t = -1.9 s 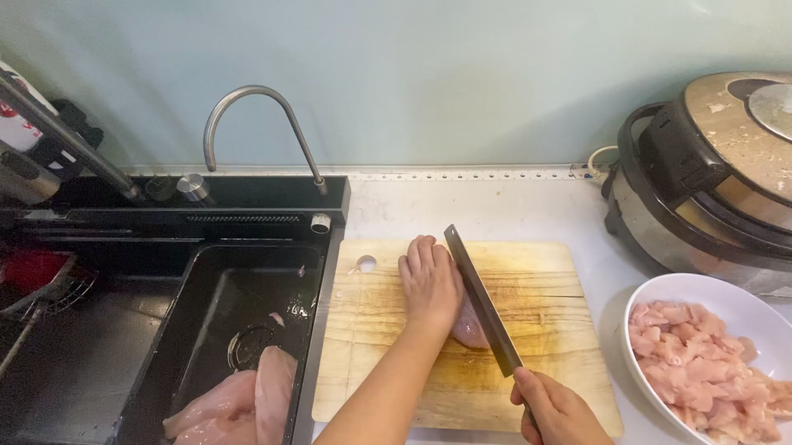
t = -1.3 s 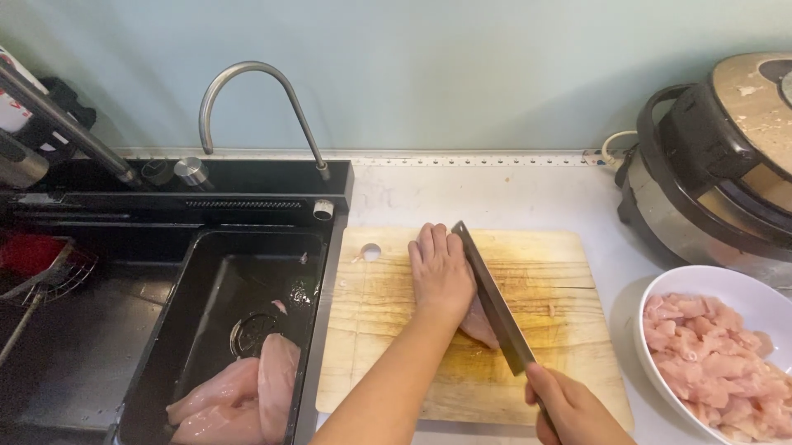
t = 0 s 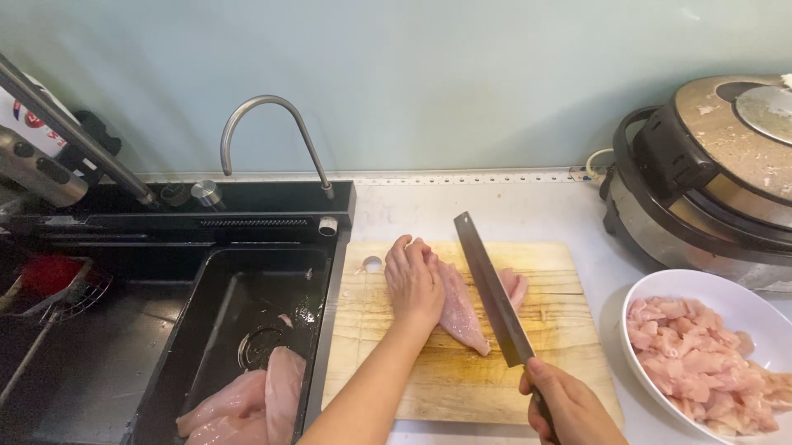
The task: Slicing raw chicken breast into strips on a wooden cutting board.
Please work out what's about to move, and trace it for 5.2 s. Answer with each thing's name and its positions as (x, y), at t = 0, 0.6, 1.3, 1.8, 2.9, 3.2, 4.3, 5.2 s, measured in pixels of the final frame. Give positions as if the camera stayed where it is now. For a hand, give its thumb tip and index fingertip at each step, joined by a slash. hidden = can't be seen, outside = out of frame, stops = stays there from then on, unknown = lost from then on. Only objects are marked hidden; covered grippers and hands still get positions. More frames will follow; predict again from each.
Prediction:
kitchen cleaver with black handle: (500, 309) (462, 298) (482, 332) (482, 317) (520, 320) (544, 307) (469, 322) (460, 300)
raw chicken breast: (455, 305) (454, 314) (439, 295) (439, 296) (437, 260) (454, 301) (453, 323) (452, 306)
wide raw chicken slice: (514, 288) (539, 294) stops
left hand: (434, 256)/(424, 247) (440, 262)/(422, 237) (425, 255)/(390, 233) (439, 267)/(420, 264) (436, 250)/(427, 228) (452, 267)/(440, 255) (439, 261)/(433, 257) (442, 262)/(439, 256)
right hand: (531, 359)/(524, 395) (470, 312)/(469, 341) (517, 387)/(522, 411) (512, 361)/(509, 395) (551, 366)/(548, 396) (572, 350)/(563, 382) (482, 354)/(479, 390) (467, 324)/(466, 353)

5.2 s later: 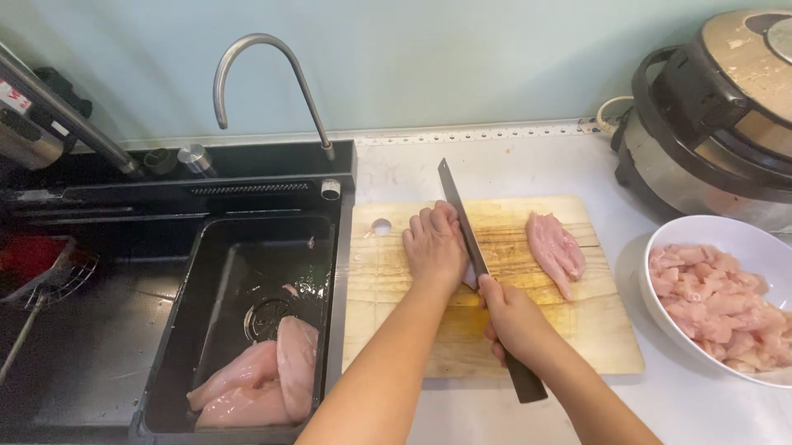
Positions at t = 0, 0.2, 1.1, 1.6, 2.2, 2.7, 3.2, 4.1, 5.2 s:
kitchen cleaver with black handle: (478, 262) (505, 303) (489, 249) (552, 248) (493, 265) (493, 270) (497, 271) (496, 267) (502, 277)
raw chicken breast: (468, 269) (468, 272) (465, 251) (477, 258) (480, 273) (480, 278) (481, 276) (480, 272) (479, 269)
long raw chicken strip: hidden hidden (502, 238) (522, 243) stops
left hand: (455, 225)/(451, 218) (450, 223)/(445, 219) (480, 244)/(464, 228) (480, 231)/(463, 224) (464, 213)/(457, 222) (464, 213)/(456, 222) (466, 211)/(459, 217) (466, 213)/(462, 209) (465, 212)/(460, 209)
right hand: (487, 286)/(485, 315) (543, 356)/(540, 383) (501, 260)/(497, 289) (575, 280)/(564, 311) (505, 303)/(502, 333) (503, 307)/(502, 335) (506, 305)/(506, 338) (509, 295)/(506, 328) (524, 310)/(521, 347)

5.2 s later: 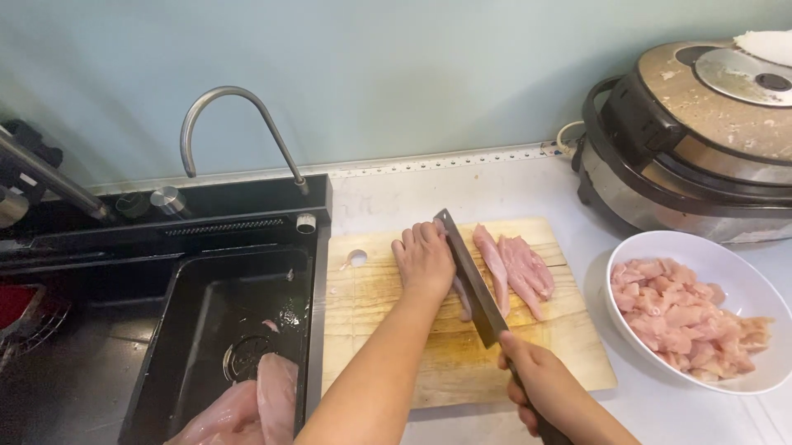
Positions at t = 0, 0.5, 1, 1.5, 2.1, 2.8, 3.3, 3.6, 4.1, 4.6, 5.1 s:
kitchen cleaver with black handle: (480, 299) (512, 295) (477, 288) (507, 311) (479, 312) (526, 299) (519, 287) (469, 311) (443, 286) (457, 295) (424, 274)
raw chicken breast: (459, 292) (451, 273) (453, 281) (445, 264) (448, 269) (425, 224) (411, 282) (430, 278) (427, 274) (418, 282) (414, 282)
long raw chicken strip: (493, 263) (493, 263) (493, 263) (493, 263) (493, 263) (501, 242) (500, 255) (500, 265) stops
left hand: (443, 236)/(438, 233) (450, 235)/(425, 229) (446, 257)/(437, 256) (430, 234)/(423, 234) (451, 256)/(448, 256) (416, 188)/(409, 187) (386, 293)/(360, 275) (419, 269)/(416, 266) (424, 276)/(417, 268) (409, 273)/(403, 273) (408, 271)/(404, 265)
right hand: (503, 332)/(502, 369) (547, 335)/(541, 371) (495, 309)/(497, 344) (541, 344)/(544, 380) (505, 335)/(505, 370) (563, 334)/(566, 363) (554, 332)/(553, 360) (500, 352)/(503, 380) (454, 302)/(459, 332) (486, 333)/(487, 366) (435, 291)/(439, 319)

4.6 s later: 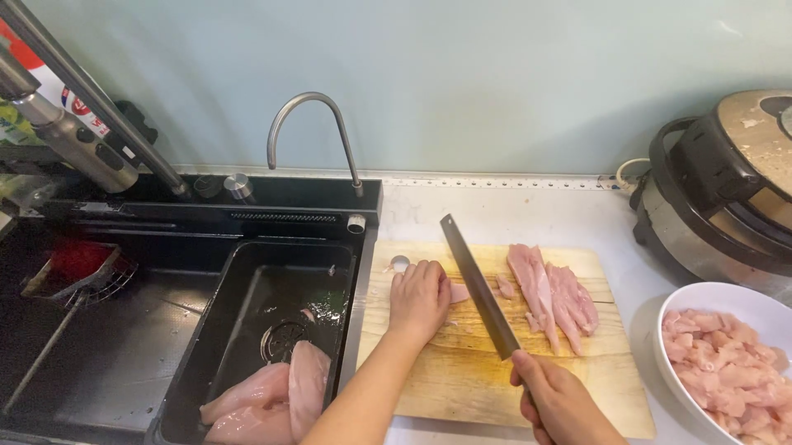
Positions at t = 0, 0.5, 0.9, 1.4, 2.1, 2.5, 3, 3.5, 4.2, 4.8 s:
kitchen cleaver with black handle: (491, 311) (461, 286) (527, 301) (468, 313) (502, 300) (459, 314) (459, 308) (451, 318) (514, 303) (527, 319)
raw chicken breast: (454, 293) (445, 288) (440, 290) (432, 292) (420, 294) (419, 294) hidden hidden (428, 297) (445, 325)
left hand: (447, 283)/(441, 283) (446, 281)/(442, 275) (439, 272)/(434, 273) (437, 279)/(430, 276) (419, 269)/(417, 271) (426, 276)/(418, 270) (420, 274)/(412, 270) (413, 280)/(406, 276) (432, 289)/(420, 288) (453, 323)/(426, 283)
right hand: (517, 353)/(515, 387) (471, 304)/(471, 332) (549, 332)/(543, 364) (489, 345)/(492, 382) (524, 326)/(520, 361) (479, 345)/(482, 382) (480, 325)/(481, 360) (474, 345)/(474, 381) (539, 323)/(529, 355) (548, 368)/(555, 375)

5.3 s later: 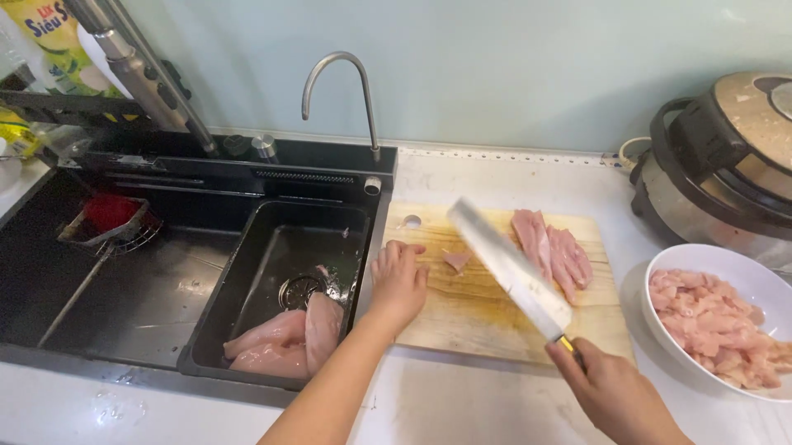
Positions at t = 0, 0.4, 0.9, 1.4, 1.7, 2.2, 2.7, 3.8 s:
kitchen cleaver with black handle: (530, 290) (542, 293) (533, 304) (543, 275) (542, 276) (525, 284) (526, 297) (549, 289)
left hand: (426, 273)/(421, 253) (421, 268)/(422, 246) (427, 260)/(427, 238) (477, 240)/(465, 224) (478, 238)/(461, 224) (415, 253)/(402, 243) (408, 249)/(408, 242) (468, 273)/(465, 254)
right hand: (551, 361)/(566, 375) (559, 364)/(577, 372) (552, 353)/(573, 384) (550, 311)/(563, 347) (553, 312)/(563, 349) (545, 339)/(562, 367) (537, 346)/(560, 378) (563, 324)/(559, 360)

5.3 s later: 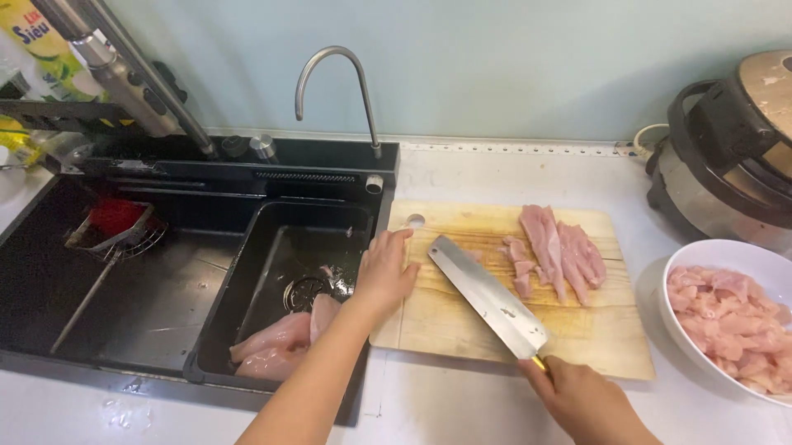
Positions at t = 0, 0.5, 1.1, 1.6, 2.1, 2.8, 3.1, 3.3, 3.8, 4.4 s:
kitchen cleaver with black handle: (505, 314) (528, 298) (529, 298) (563, 283) (581, 293) (577, 292) (576, 294) (557, 286) (524, 294) (469, 288)
small raw chicken piece: hidden (456, 273) (456, 273) (480, 271) (536, 212) hidden hidden hidden hidden hidden
small raw chicken piece: hidden hidden hidden hidden hidden (509, 241) (480, 249) (447, 263) (448, 270) (448, 279)
left hand: (416, 271)/(408, 234) (420, 276)/(418, 247) (429, 277)/(429, 245) (468, 267)/(469, 248) (550, 228)/(554, 203) (499, 256)/(517, 231) (476, 252)/(486, 229) (452, 266)/(445, 237) (457, 261)/(452, 245) (448, 279)/(440, 255)
right hand: (528, 371)/(551, 379) (545, 361)/(564, 394) (549, 351)/(563, 388) (576, 316)/(575, 358) (590, 323)/(581, 362) (587, 327)/(585, 370) (588, 329)/(586, 371) (572, 328)/(573, 369) (546, 324)/(544, 356) (483, 299)/(478, 328)

